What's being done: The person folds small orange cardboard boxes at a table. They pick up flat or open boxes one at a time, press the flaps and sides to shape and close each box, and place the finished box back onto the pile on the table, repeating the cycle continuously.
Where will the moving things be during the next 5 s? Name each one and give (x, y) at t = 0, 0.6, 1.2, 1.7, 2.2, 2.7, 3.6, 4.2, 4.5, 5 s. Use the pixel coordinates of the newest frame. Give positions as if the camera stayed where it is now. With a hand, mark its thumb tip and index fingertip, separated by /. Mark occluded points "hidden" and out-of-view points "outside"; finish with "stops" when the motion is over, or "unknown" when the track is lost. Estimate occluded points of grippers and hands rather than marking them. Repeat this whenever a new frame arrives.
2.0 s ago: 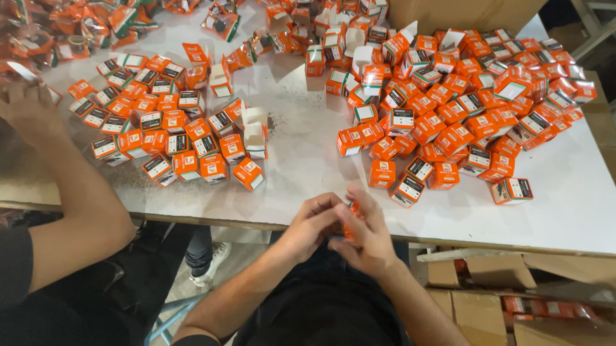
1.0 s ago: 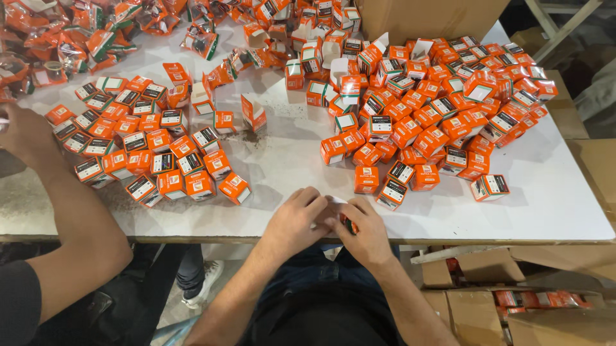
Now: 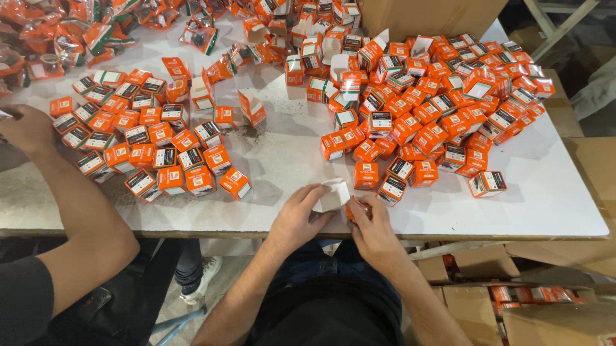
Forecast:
small orange cardboard box: (330, 198) (344, 192) (341, 190) (341, 191) (337, 192) (341, 203) (355, 207) (420, 157) stops
orange plastic packet: (352, 211) (345, 197) (338, 198) hidden hidden hidden hidden hidden hidden hidden
left hand: (329, 214)/(326, 189) (343, 216)/(342, 183) (339, 213)/(337, 190) (334, 214)/(340, 194) (328, 213)/(331, 202) (333, 218)/(326, 200) (352, 223)/(350, 211) (340, 61)/(336, 31) (288, 31)/(257, 8) (316, 91)/(317, 84)
right hand: (350, 226)/(355, 200) (343, 210)/(348, 193) (341, 204)/(345, 188) (342, 204)/(345, 185) (341, 202)/(341, 189) (341, 212)/(342, 196) (369, 235)/(367, 217) (387, 234)/(387, 225) (376, 224)/(379, 214) (377, 230)/(379, 221)

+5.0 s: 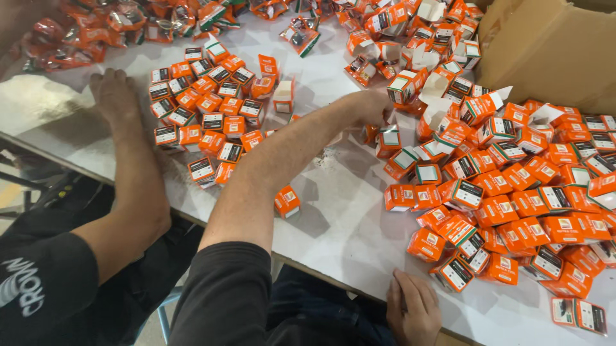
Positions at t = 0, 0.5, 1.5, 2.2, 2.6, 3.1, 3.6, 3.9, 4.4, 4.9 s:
small orange cardboard box: (388, 141) (388, 141) (405, 130) (407, 256) (395, 260) (400, 249) (392, 243) (397, 246) (395, 241) (394, 239)
orange plastic packet: (372, 133) (417, 270) (424, 293) (412, 290) (424, 287) (424, 271) (410, 246) (398, 256) (394, 250) (389, 249)
left hand: (385, 125)/(389, 119) (415, 271)/(447, 253) (415, 148)/(403, 118) (383, 290)/(414, 271) (369, 275)/(378, 264) (385, 270)/(396, 246) (389, 268)/(404, 236) (386, 264)/(396, 241) (387, 266)/(401, 234) (387, 265)/(397, 236)
right hand: (394, 280)/(399, 272) (385, 301)/(426, 282) (410, 279)/(425, 275) (394, 276)/(407, 266) (410, 270)/(418, 265) (406, 262)/(431, 248) (390, 252)/(413, 241) (387, 268)/(398, 246) (397, 263)/(406, 242) (399, 247)/(403, 240)

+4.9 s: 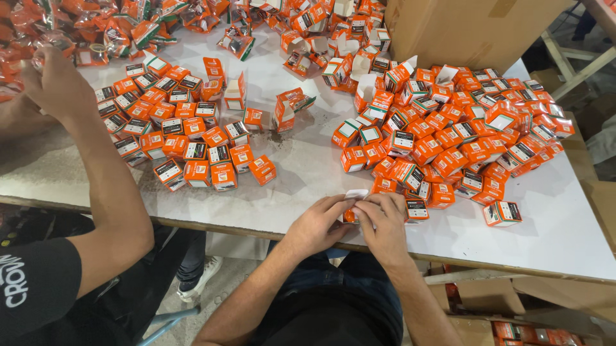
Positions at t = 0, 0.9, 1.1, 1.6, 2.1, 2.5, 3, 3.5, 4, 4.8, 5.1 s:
small orange cardboard box: (352, 209) (350, 212) (345, 213) (344, 225) (340, 221) (398, 216) (416, 202) stops
orange plastic packet: hidden hidden hidden hidden hidden hidden hidden hidden hidden (315, 102) (346, 199)
orange box with green-edged label: hidden hidden hidden hidden hidden hidden hidden hidden (292, 134) (314, 134) (314, 134)
open orange cardboard box: hidden hidden hidden hidden hidden hidden hidden (348, 92) (332, 128) (336, 121) (336, 121)
left hand: (351, 230)/(353, 201) (343, 232)/(343, 219) (339, 233)/(337, 219) (338, 239)/(334, 215) (335, 240)/(332, 230) (325, 189)/(331, 164) (382, 35)/(386, 10) (364, 66)/(357, 56) (331, 110)/(328, 94) (320, 116)/(302, 114) (349, 189)/(351, 193)
right hand: (357, 211)/(359, 204) (350, 227)/(364, 204) (349, 228)/(350, 214) (343, 238)/(345, 221) (341, 238)/(340, 225) (404, 229)/(416, 222) (430, 212)/(443, 201) (445, 241)/(451, 235) (401, 211)/(402, 203) (359, 210)/(365, 196) (339, 213)/(339, 188)

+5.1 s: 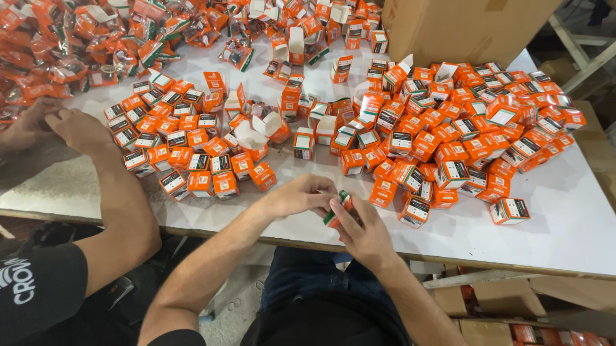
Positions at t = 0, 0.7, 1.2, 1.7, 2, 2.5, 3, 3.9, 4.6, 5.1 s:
small orange cardboard box: (250, 140) (257, 119) (345, 217) (342, 216) (339, 218) (342, 212) stops
orange plastic packet: (338, 210) (361, 220) (372, 224) (367, 226) (365, 219) (363, 206) (342, 216) (342, 215) (347, 218) hidden
left hand: (341, 200)/(343, 203) (268, 132)/(264, 127) (342, 237)/(352, 227) (324, 228)/(333, 215) (336, 241)/(329, 227) (342, 226)/(343, 195) (340, 229)/(342, 195) (339, 233)/(331, 204) (336, 230)/(340, 215) (337, 233)/(335, 220)
right hand: (332, 224)/(330, 199) (353, 216)/(355, 201) (375, 211)/(368, 204) (357, 215)/(359, 205) (352, 213)/(354, 209) (362, 224)/(380, 200) (348, 210)/(350, 196) (344, 223)/(345, 213) (341, 227)/(353, 209) (347, 223)/(354, 209)

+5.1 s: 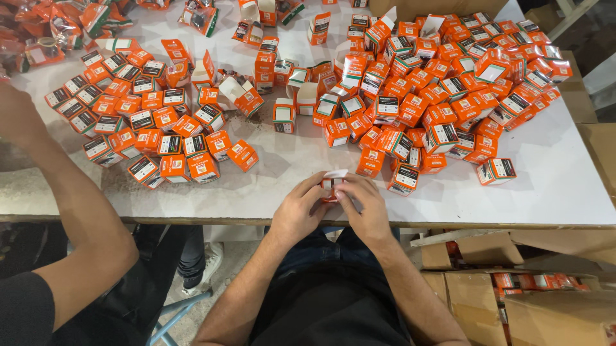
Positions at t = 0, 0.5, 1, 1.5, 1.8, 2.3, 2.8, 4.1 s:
small orange cardboard box: (333, 187) (333, 192) (332, 192) (334, 190) (418, 160) (427, 139) stops
small orange cardboard box: (265, 70) (265, 70) (265, 70) (265, 70) (265, 70) (265, 70) (265, 70) (308, 164)
orange plastic packet: (248, 34) (248, 34) (248, 34) (248, 34) (248, 34) (248, 34) (269, 36) (337, 174)
left hand: (327, 207)/(325, 194) (330, 208)/(323, 186) (329, 209)/(328, 196) (327, 211)/(328, 200) (329, 210)/(326, 189) (260, 16)/outside (284, 60)/(281, 45) (316, 142)/(324, 108)
right hand: (337, 195)/(344, 181) (335, 200)/(336, 185) (338, 202)/(336, 189) (340, 209)/(337, 197) (415, 177)/(427, 168) (387, 182)/(387, 183) (376, 181)/(376, 172) (346, 170)/(340, 159)

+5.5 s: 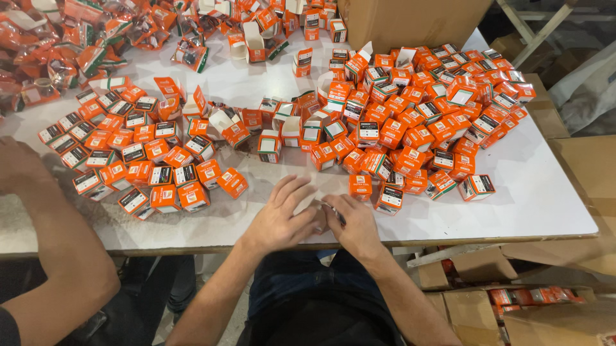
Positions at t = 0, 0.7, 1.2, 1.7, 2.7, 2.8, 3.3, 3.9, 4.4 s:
small orange cardboard box: (316, 217) (314, 217) (314, 212) (315, 207) (323, 207) (322, 207) (322, 214) (322, 215) (341, 182)
orange plastic packet: (336, 215) (339, 216) (325, 209) (314, 215) (320, 209) (319, 209) hidden hidden hidden
left hand: (313, 223)/(314, 211) (317, 235)/(307, 220) (313, 230)/(312, 198) (314, 230)/(313, 199) (313, 230)/(315, 212) (311, 230)/(313, 212) (313, 231)/(309, 219) (315, 231)/(307, 214) (311, 167)/(313, 146)
right hand: (328, 210)/(327, 199) (326, 207)/(328, 203) (323, 225)/(337, 201) (319, 230)/(321, 206) (326, 218)/(337, 196) (325, 217)/(329, 199) (327, 220)/(322, 206) (322, 225)/(322, 216) (344, 203)/(345, 187)

